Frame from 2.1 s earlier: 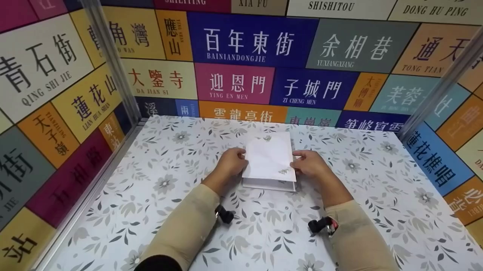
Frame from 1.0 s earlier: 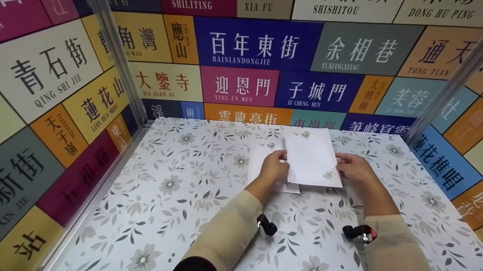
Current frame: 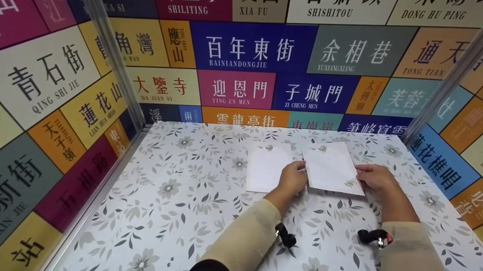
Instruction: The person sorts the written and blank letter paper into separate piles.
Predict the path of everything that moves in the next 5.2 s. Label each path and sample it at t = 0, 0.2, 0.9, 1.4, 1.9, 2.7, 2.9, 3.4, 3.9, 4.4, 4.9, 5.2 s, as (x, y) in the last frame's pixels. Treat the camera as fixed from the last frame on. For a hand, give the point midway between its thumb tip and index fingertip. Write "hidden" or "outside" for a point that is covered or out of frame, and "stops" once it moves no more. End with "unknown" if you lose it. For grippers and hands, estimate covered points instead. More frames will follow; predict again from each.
blank floral letter sheet: (331, 167) (330, 168) (329, 170) (338, 177) stops
left hand: (310, 165) (310, 167) (310, 164) (287, 149) (269, 145) (263, 154) (265, 165) (262, 173) (262, 171) (261, 170) (260, 169) (259, 162)
right hand: (359, 168) (359, 170) (357, 161) (331, 156) (308, 156) (285, 162) (285, 170) (288, 176) (288, 174) (290, 172) (289, 169) (290, 162)

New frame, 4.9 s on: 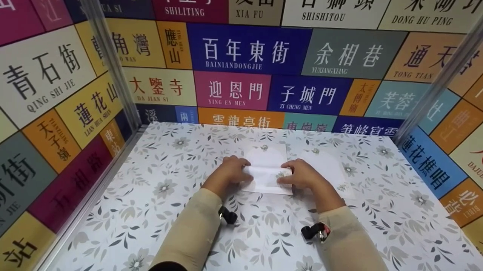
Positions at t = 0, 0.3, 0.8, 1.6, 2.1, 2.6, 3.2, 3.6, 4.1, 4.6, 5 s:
blank floral letter sheet: (266, 166) (267, 166) (265, 166) (276, 156) (297, 157) (318, 160) (326, 169) stops
left hand: (256, 169) (254, 162) (247, 158) (259, 153) (279, 156) (297, 159) (306, 165) (305, 166) (304, 165) (284, 155) (268, 152)
right hand: (284, 170) (285, 162) (291, 161) (305, 157) (326, 158) (347, 164) (352, 168) (353, 171) (351, 166) (327, 157) (307, 155)

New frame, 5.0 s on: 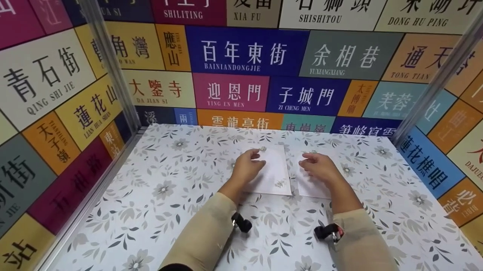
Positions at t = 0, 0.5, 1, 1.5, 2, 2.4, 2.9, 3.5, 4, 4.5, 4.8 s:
written floral letter sheet: (269, 171) (269, 171) (269, 171) (269, 171) (269, 171) (263, 169) (262, 168) (263, 168) (265, 168) (263, 168) (258, 159)
left hand: (267, 153) (249, 149) (254, 156) (257, 171) (257, 174) (257, 173) (256, 172) (256, 172) (251, 161) (246, 161) (240, 157)
right hand: (305, 156) (291, 153) (286, 163) (284, 174) (283, 177) (283, 176) (284, 175) (285, 175) (291, 162) (291, 165) (286, 161)

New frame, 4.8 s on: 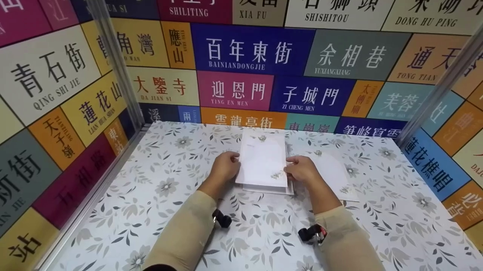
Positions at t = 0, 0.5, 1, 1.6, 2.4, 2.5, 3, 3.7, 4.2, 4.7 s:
written floral letter sheet: (263, 158) (236, 155) (212, 155) (202, 163) stops
left hand: (243, 156) (218, 152) (195, 153) (184, 157) (191, 151) (195, 151) (219, 151) (247, 150) (260, 161) (264, 173)
right hand: (289, 161) (264, 156) (238, 158) (228, 164) (238, 158) (243, 158) (265, 153) (293, 155) (287, 164) (285, 176)

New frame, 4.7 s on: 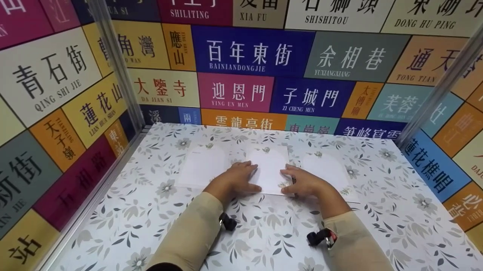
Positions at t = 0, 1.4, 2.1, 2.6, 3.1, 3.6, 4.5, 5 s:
blank floral letter sheet: (269, 170) (268, 169) (269, 170) (269, 170) (268, 169) (266, 169) (293, 161) (326, 161)
left hand: (264, 174) (262, 173) (261, 174) (261, 171) (249, 161) (248, 167) (274, 157) (300, 163)
right hand: (285, 177) (287, 178) (287, 177) (289, 172) (296, 167) (294, 172) (321, 163) (351, 167)

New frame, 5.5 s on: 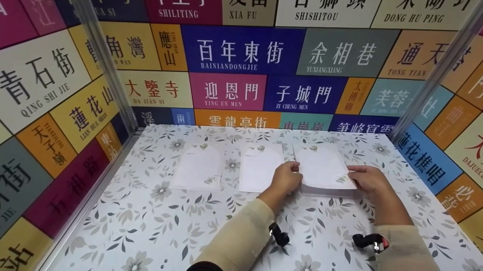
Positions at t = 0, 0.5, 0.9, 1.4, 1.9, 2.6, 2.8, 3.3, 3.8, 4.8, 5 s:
left hand: (304, 167) (306, 170) (300, 163) (270, 152) (252, 149) (260, 170) (259, 174) (258, 175) (257, 172) stops
right hand: (352, 167) (353, 171) (343, 160) (307, 153) (290, 150) (279, 174) (280, 177) (280, 176) (281, 174) stops

